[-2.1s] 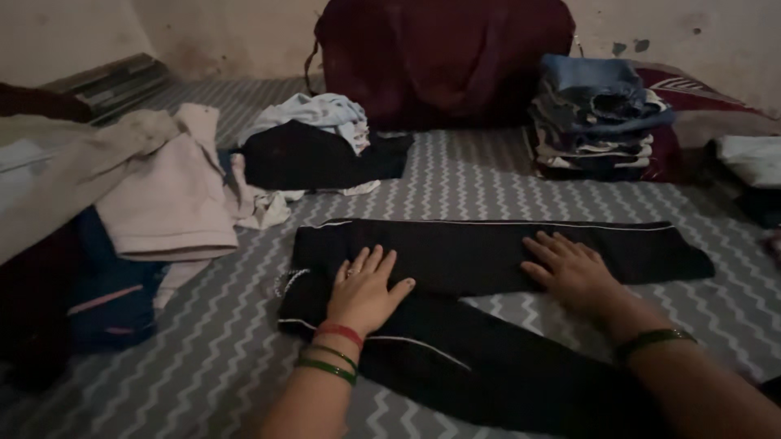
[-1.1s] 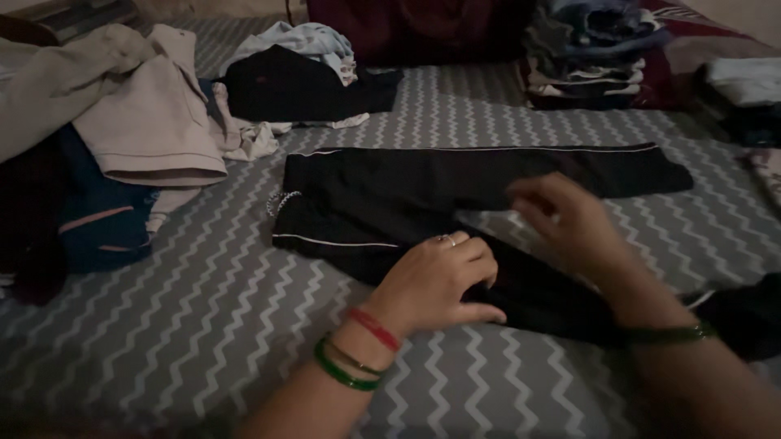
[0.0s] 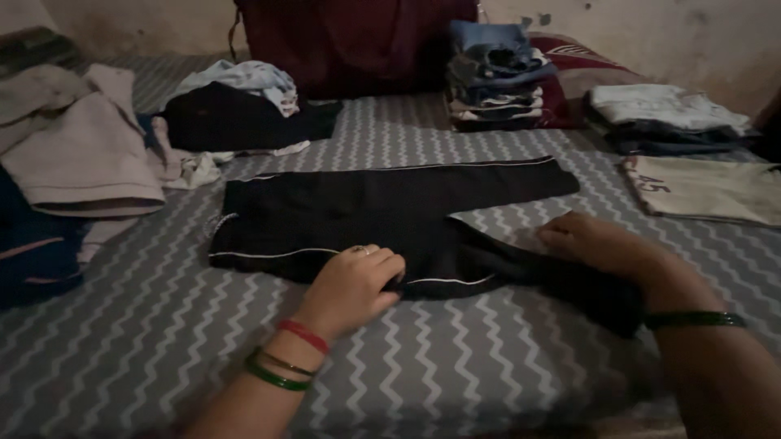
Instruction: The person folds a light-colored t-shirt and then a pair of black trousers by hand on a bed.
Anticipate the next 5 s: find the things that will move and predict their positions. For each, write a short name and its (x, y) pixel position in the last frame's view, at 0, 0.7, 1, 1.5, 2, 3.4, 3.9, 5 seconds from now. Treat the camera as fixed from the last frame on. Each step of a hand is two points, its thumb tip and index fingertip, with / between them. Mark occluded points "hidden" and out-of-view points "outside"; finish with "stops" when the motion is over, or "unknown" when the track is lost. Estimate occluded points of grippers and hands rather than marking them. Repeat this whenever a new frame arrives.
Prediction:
black trousers with white piping: (415, 226) (410, 219) (423, 216) (433, 215) (448, 218) (396, 236) (381, 243) (373, 220)
left hand: (396, 296)/(392, 280) (503, 277)/(500, 263) (506, 287)/(507, 264) (503, 284)/(499, 261) (525, 300)/(506, 294) (249, 264)/(260, 249) (235, 253)/(238, 245) (414, 263)/(415, 239)
right hand: (548, 243)/(544, 233) (593, 228)/(598, 212) (596, 213)/(628, 199) (586, 222)/(615, 192) (634, 225)/(634, 213) (363, 281)/(363, 257) (358, 315)/(346, 285) (507, 247)/(505, 224)

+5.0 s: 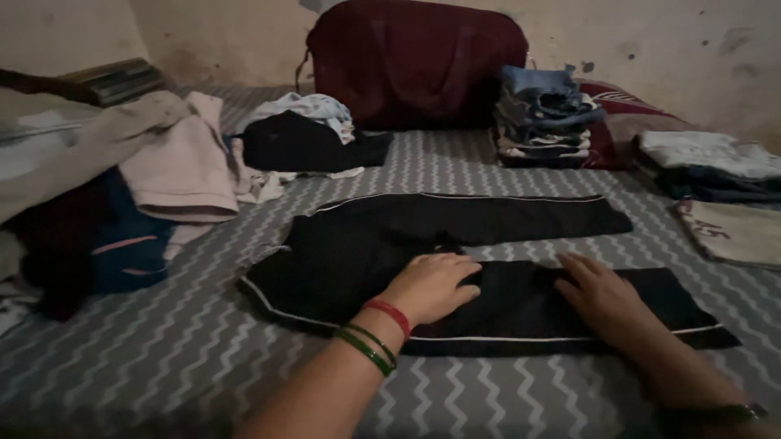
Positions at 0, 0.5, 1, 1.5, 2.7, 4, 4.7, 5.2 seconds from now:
black trousers with white piping: (458, 246) (458, 255) (458, 255) (466, 257) (498, 275) (531, 339) (516, 288) (531, 287)
left hand: (472, 292)/(472, 269) (457, 285)/(436, 252) (507, 249)/(500, 236) (483, 209)/(468, 210) (440, 247)/(437, 237) (472, 359)/(451, 331) (509, 325)/(499, 319) (506, 311)/(496, 312)
right hand: (561, 286)/(559, 263) (618, 283)/(624, 268) (606, 280)/(592, 267) (558, 234)/(546, 209) (646, 240)/(647, 224) (680, 314)/(727, 310) (706, 270)/(732, 244) (465, 260)/(461, 252)

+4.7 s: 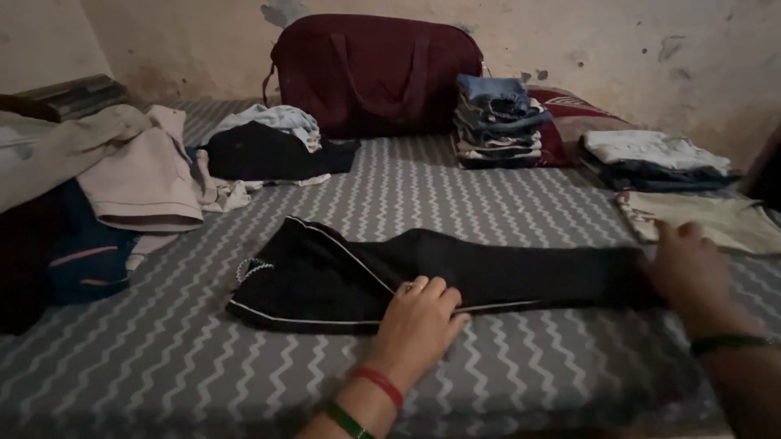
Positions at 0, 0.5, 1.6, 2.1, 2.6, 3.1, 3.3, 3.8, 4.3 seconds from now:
black trousers with white piping: (439, 268) (468, 266) (430, 290) (421, 286) (424, 287) (414, 289) (412, 290) (400, 293) (407, 292)
left hand: (464, 314)/(455, 309) (457, 300)/(450, 302) (270, 269)/(255, 264) (269, 264)/(263, 262) (306, 274)/(318, 274) (314, 293)/(314, 275) (305, 282)/(301, 285) (254, 272)/(257, 258) (225, 280)/(225, 267)
right hand: (645, 255)/(665, 230) (426, 258)/(422, 251) (430, 270)/(428, 266) (336, 276)/(346, 248) (352, 272)/(353, 257) (338, 272)/(327, 261) (349, 282)/(335, 273) (346, 298)/(325, 290) (356, 305)/(331, 293)

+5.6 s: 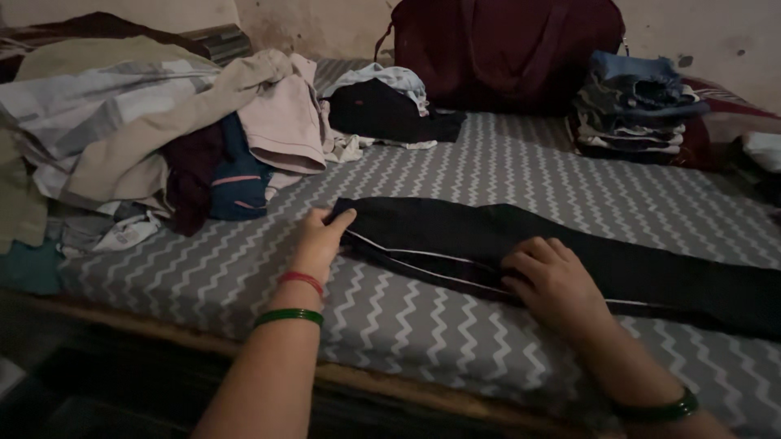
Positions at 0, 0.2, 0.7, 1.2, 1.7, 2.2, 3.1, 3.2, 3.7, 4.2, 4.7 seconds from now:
black trousers with white piping: (543, 241) (539, 241) (543, 252) (539, 271) (539, 271) (539, 271) (539, 271) (539, 271) (533, 273) (530, 266) (505, 260)
left hand: (352, 212)/(344, 215) (353, 224)/(343, 215) (350, 212)/(342, 183) (529, 265)/(512, 230) (526, 261)/(500, 226) (424, 247)/(388, 220) (578, 280)/(546, 239) (587, 280)/(553, 236) (712, 336)/(660, 261) (710, 338)/(663, 260) (604, 229)/(587, 212)
right hand: (507, 282)/(505, 264) (520, 273)/(513, 262) (511, 291)/(511, 281) (650, 297)/(632, 267) (598, 261)/(612, 233) (499, 266)/(509, 241) (741, 296)/(743, 287) (749, 294)/(759, 282) (742, 297)/outside (741, 234)/(727, 233) (618, 238)/(622, 240)

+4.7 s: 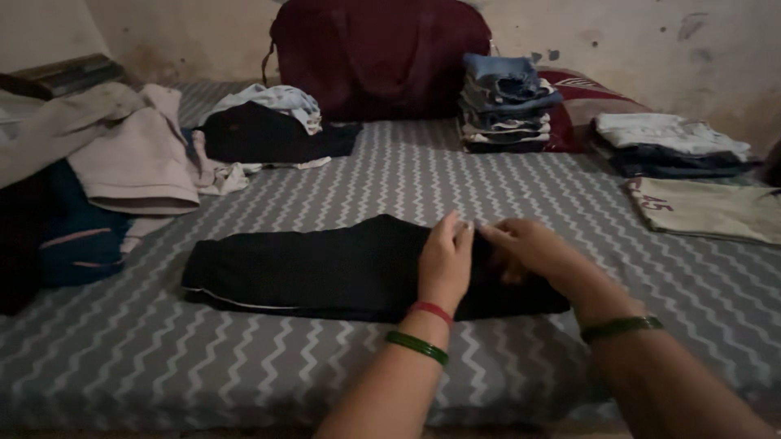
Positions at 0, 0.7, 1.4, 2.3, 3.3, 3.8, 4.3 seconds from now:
black trousers with white piping: (384, 271) (378, 272) (385, 273) (385, 268) (328, 267) (304, 273) (290, 268)
left hand: (469, 225)/(456, 210) (498, 278)/(494, 265) (494, 285)/(472, 250) (521, 288)/(492, 236) (405, 219)/(394, 200) (252, 253)/(268, 254) (218, 242)/(234, 260)
right hand: (484, 231)/(493, 231) (516, 254)/(506, 238) (518, 245)/(547, 268) (535, 277)/(528, 268) (501, 200)/(471, 199) (409, 240)/(406, 233) (330, 298)/(332, 270)

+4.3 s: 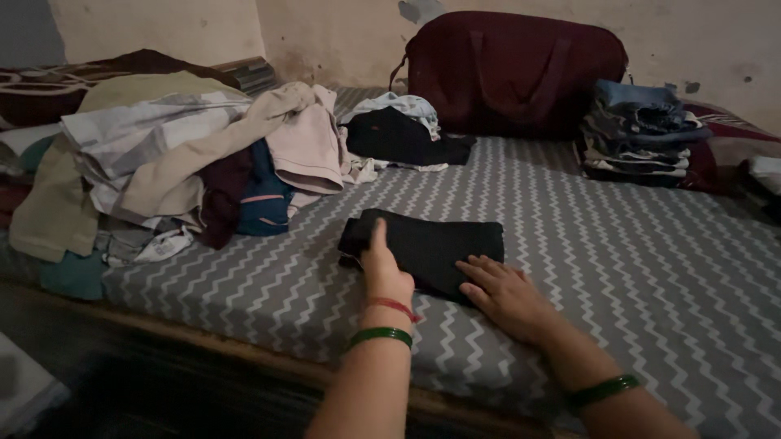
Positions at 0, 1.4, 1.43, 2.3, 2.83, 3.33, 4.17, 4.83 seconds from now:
black trousers with white piping: (427, 254) (431, 254) (431, 254) (431, 254) (431, 254) (422, 260) (599, 197) (606, 212)
left hand: (375, 220)/(374, 239) (385, 202)/(386, 173) (411, 208)/(414, 183) (498, 264)/(479, 234) (427, 205)/(406, 183) (370, 240)/(343, 228) (529, 241)/(507, 199) (488, 223)/(516, 223)
right hand: (466, 286)/(464, 263) (520, 242)/(514, 230) (521, 242)/(515, 230) (512, 226)/(508, 221) (507, 226)/(512, 222) (508, 235)/(510, 231) (589, 147)/(574, 134) (683, 117)/(658, 152)

